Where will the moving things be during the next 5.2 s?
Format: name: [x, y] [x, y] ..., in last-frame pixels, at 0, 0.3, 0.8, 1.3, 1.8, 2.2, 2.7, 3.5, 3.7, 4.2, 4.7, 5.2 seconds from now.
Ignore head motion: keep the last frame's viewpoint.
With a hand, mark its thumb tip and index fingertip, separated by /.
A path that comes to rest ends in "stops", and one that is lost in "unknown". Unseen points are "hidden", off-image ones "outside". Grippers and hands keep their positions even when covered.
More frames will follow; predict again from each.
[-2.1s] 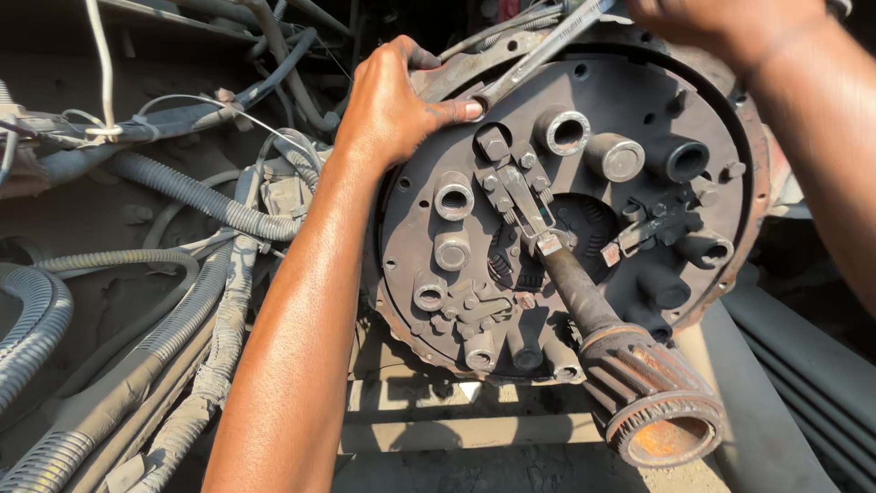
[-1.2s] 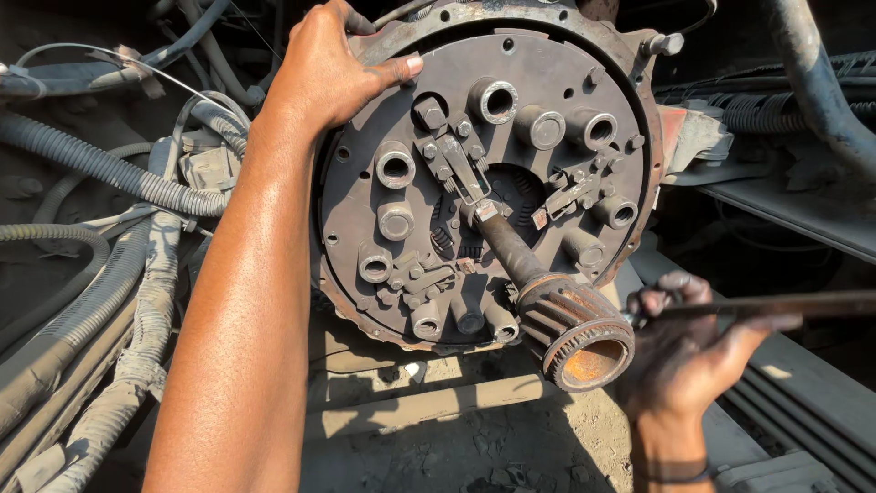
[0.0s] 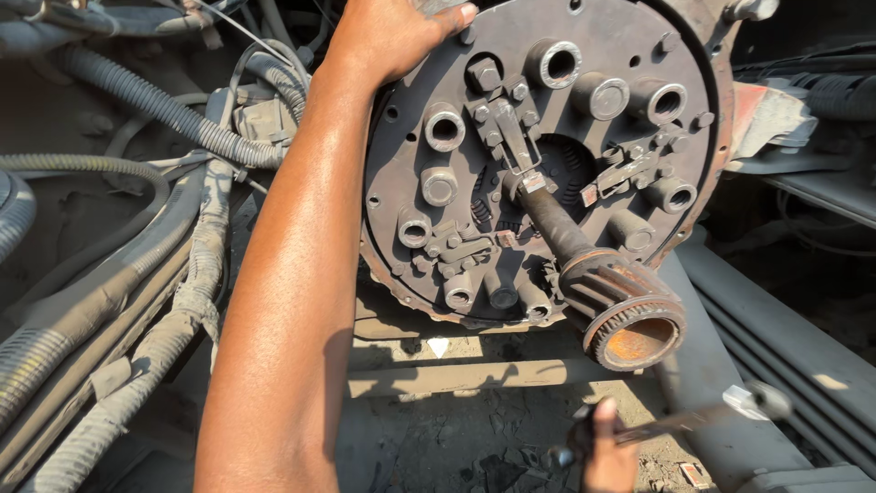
steel double-ended ring spanner: [664, 426] [469, 428] [425, 323] [421, 318] [413, 322] [431, 299] [415, 324] [446, 314] [413, 325] [380, 334] [427, 326] [388, 328]
right hand: [609, 384]/[587, 424] [469, 434]/[468, 444] [434, 330]/[432, 329] [430, 332]/[423, 338] [421, 329]/[422, 347] [440, 311]/[449, 322] [420, 331]/[402, 347] [455, 326]/[458, 339] [416, 332]/[403, 355] [386, 341]/[367, 371] [433, 340]/[440, 363] [393, 334]/[383, 360]

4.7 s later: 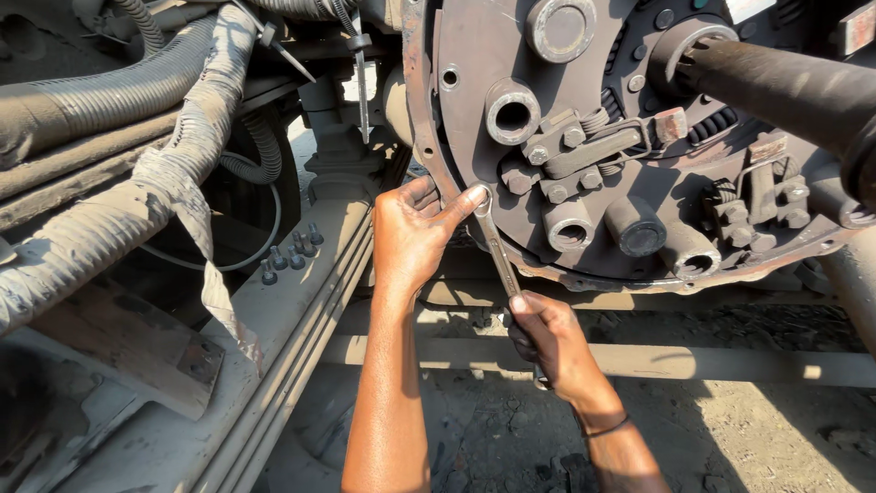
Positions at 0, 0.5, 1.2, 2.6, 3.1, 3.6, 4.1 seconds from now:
steel double-ended ring spanner: [511, 285] [461, 285] [438, 275] [497, 287] [495, 285] [496, 287] [496, 293]
right hand: [518, 303]/[525, 334] [467, 292]/[453, 325] [443, 285]/[424, 322] [738, 282]/[755, 283] [767, 254]/[807, 256] [765, 247]/[802, 245] [494, 328]/[494, 323]

